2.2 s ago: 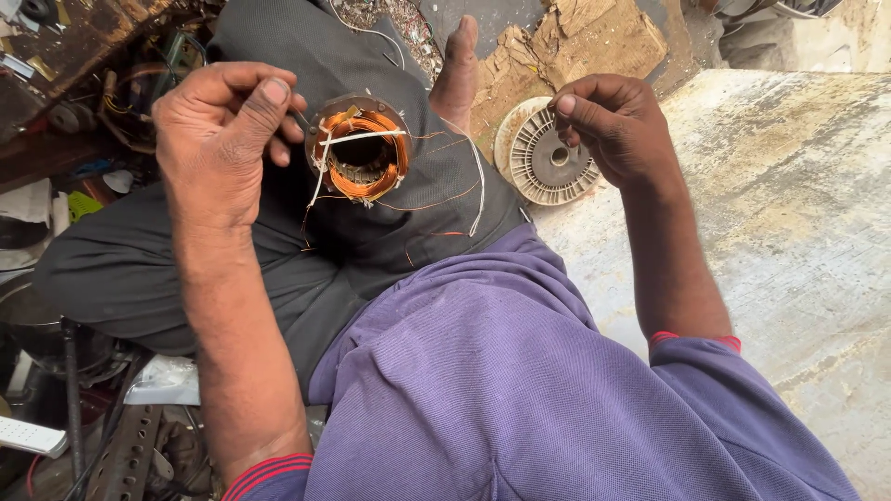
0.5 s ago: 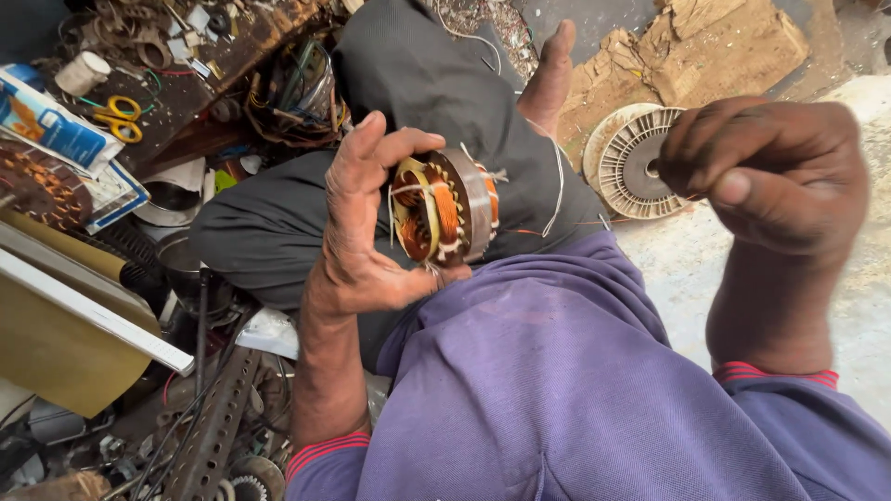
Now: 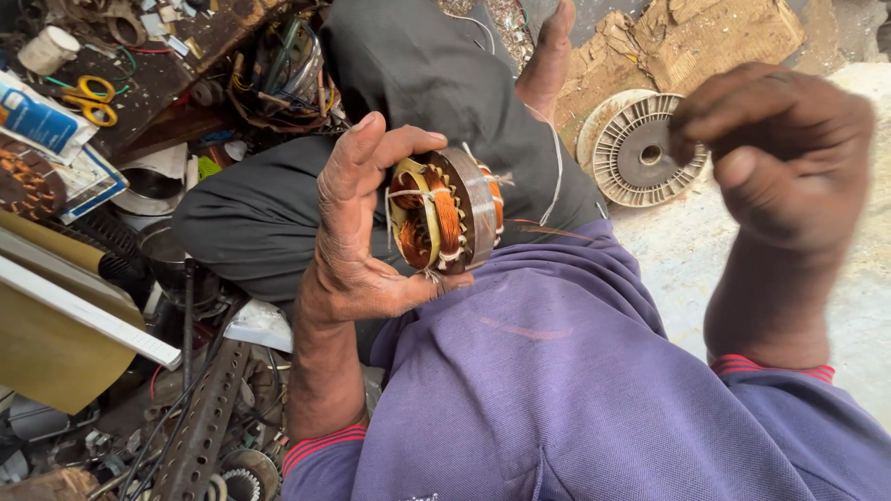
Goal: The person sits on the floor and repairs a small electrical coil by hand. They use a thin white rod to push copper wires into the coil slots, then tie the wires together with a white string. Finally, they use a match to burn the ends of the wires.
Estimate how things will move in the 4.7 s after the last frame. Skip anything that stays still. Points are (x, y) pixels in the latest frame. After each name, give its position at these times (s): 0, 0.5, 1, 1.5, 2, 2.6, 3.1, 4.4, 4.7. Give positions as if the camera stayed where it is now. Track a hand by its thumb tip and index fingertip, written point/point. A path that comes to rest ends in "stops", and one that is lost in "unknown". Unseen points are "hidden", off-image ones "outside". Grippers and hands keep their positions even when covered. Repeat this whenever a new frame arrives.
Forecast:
copper-wound motor stator coil: (445, 212) (450, 202) (455, 202) (468, 209) (466, 210) (473, 220) (504, 209) (531, 227) (525, 235)
left hand: (471, 282)/(376, 121) (477, 260)/(416, 129) (480, 256)/(423, 134) (498, 281)/(413, 126) (498, 268)/(400, 137) (496, 261)/(438, 183) (526, 236)/(542, 234) (514, 307)/(484, 268) (510, 293)/(502, 272)
right hand: (714, 178)/(697, 139) (516, 236)/(515, 192) (518, 236)/(520, 213) (533, 242)/(523, 230) (524, 290)/(508, 272) (548, 212)/(543, 175) (561, 181)/(473, 166) (543, 133)/(481, 222) (525, 147)/(468, 249)

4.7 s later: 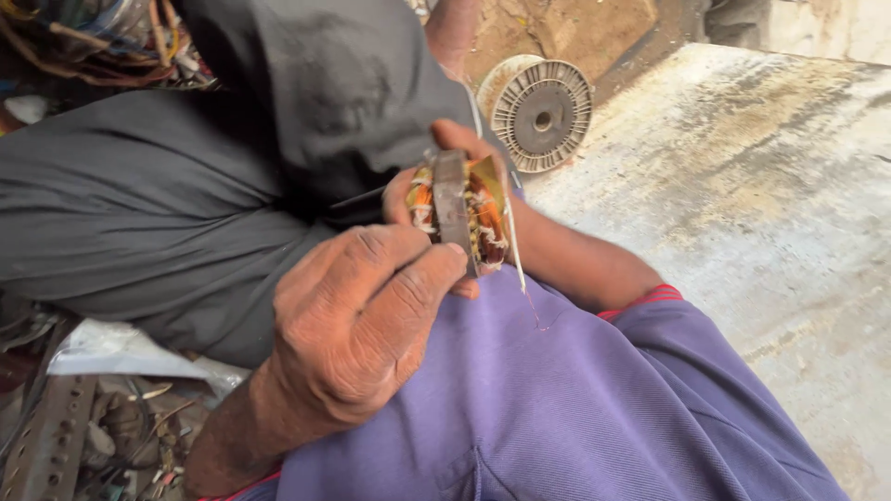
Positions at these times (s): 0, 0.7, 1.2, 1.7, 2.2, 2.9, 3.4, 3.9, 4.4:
copper-wound motor stator coil: (457, 212) (453, 193) (441, 135) (438, 152) (437, 145) (442, 170) (434, 170) (440, 165) (435, 174)
left hand: (453, 272)/(449, 250) (395, 210)/(360, 178) (419, 228)/(420, 222) (388, 214)/(370, 201) (380, 220)/(359, 214) (415, 283)/(415, 277) (457, 269)/(453, 264) (446, 251)/(433, 252) (436, 292)/(431, 288)
right hand: (452, 117)/(399, 229) (478, 88)/(377, 166) (525, 68)/(392, 82) (520, 84)/(397, 119) (522, 85)/(400, 111) (505, 81)/(370, 139) (491, 91)/(399, 141) (485, 94)/(394, 137) (496, 94)/(394, 140)

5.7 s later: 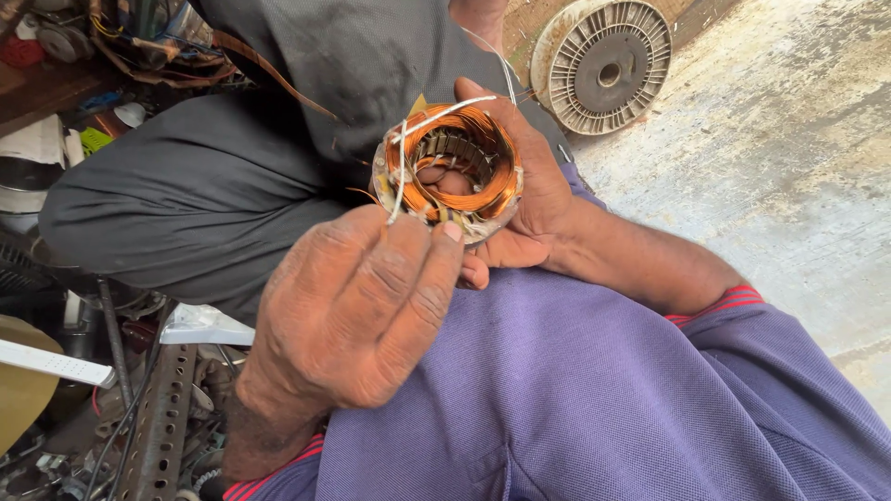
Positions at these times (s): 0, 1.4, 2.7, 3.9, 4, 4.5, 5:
copper-wound motor stator coil: (447, 174) (416, 188) (432, 202) (427, 194) stops
left hand: (469, 252)/(448, 230) (481, 235)/(323, 141) (426, 232)/(409, 217) (436, 241)/(425, 237) (440, 238)/(424, 237) (416, 208)/(399, 210) (419, 216)/(402, 224)
right hand: (480, 79)/(408, 178) (448, 112)/(387, 157) (451, 240)/(454, 225) (448, 228)/(463, 220) stops

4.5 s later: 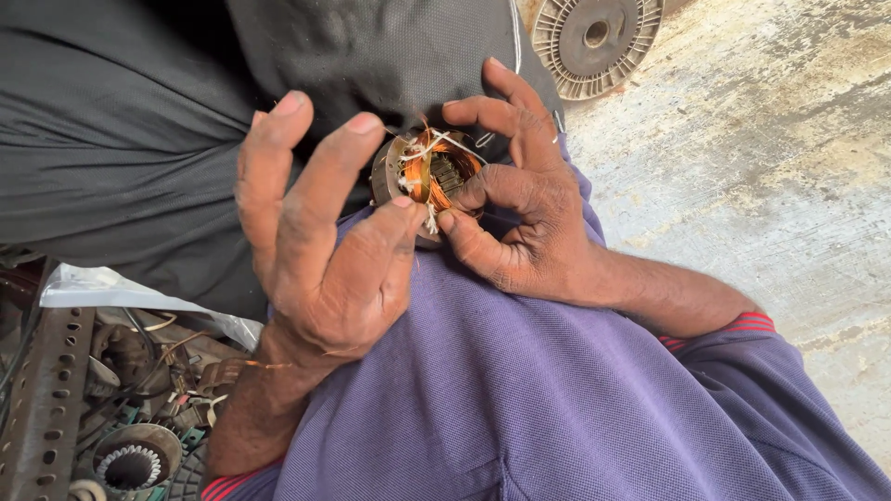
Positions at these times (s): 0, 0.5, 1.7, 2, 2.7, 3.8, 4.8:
copper-wound motor stator coil: (426, 182) (426, 182) (432, 187) (432, 187) (404, 213) (332, 249) (344, 238)
left hand: (417, 202)/(398, 203) (419, 212)/(399, 220) (436, 236)/(441, 228) (435, 233)/(438, 229) (423, 282)/(348, 148) (244, 312)/(324, 145) (252, 288)/(347, 132)
right hand: (447, 223)/(462, 214) (445, 222)/(459, 210) (444, 229)/(458, 215) (445, 231)/(452, 215) (430, 287)/(419, 227) (436, 249)/(432, 208) (426, 295)/(415, 277)

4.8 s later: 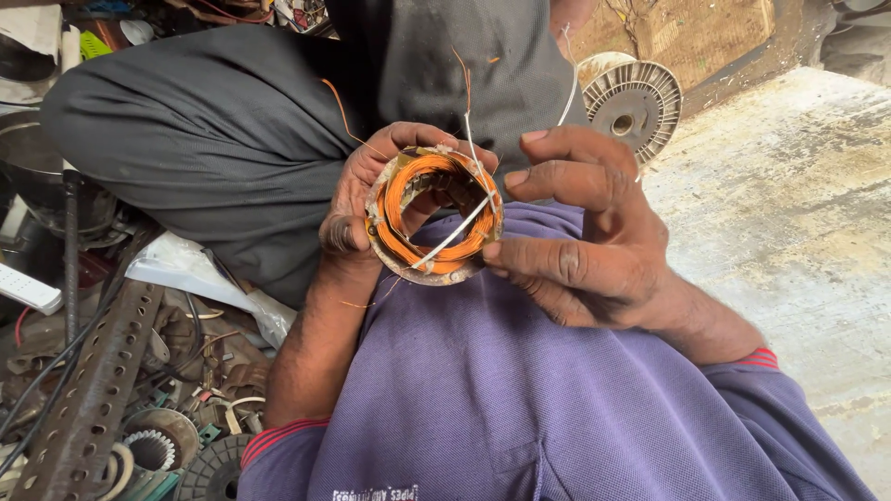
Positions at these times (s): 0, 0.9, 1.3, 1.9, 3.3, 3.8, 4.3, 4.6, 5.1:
copper-wound motor stator coil: (433, 214) (422, 223) (428, 224) (433, 218) (479, 133) (479, 95) (484, 82) (484, 82) (485, 71)
left hand: (359, 238)/(447, 133) (343, 245)/(436, 143) (347, 235)/(447, 144) (355, 237)/(446, 143) (444, 208)/(443, 72) (396, 210)/(302, 151) (478, 233)/(511, 239) (485, 166)/(505, 147) (515, 136)/(495, 140)
right hand: (491, 274)/(492, 251) (489, 298)/(479, 278) (502, 266)/(528, 234) (504, 254)/(495, 238) (513, 113)/(510, 58) (512, 83)/(506, 19) (557, 51)/outside (558, 147)/(565, 128) (524, 151)/(531, 137)

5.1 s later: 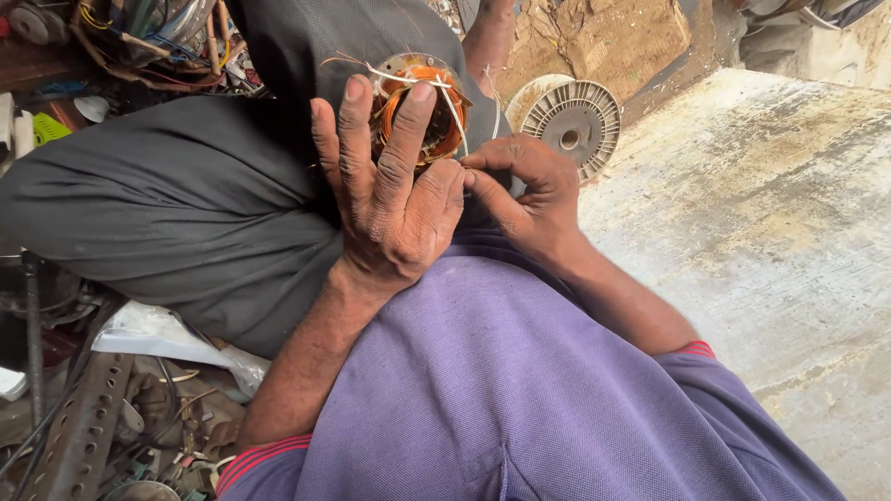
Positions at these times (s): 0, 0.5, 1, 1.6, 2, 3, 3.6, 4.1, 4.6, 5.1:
left hand: (452, 164)/(437, 170) (462, 158)/(449, 163) (457, 185)/(469, 171) (472, 188)/(468, 187) (502, 159)/(485, 167) (416, 184)/(431, 156) (433, 163)/(443, 149) (442, 164)/(451, 147) stops
right hand: (468, 176)/(471, 163) (477, 166)/(472, 161) (487, 142)/(480, 169) (484, 154)/(478, 162) (471, 192)/(487, 179) (465, 165)/(490, 174) (462, 156)/(465, 153) (461, 155)/(469, 148) (503, 151)/(510, 128) (482, 146)/(474, 136)

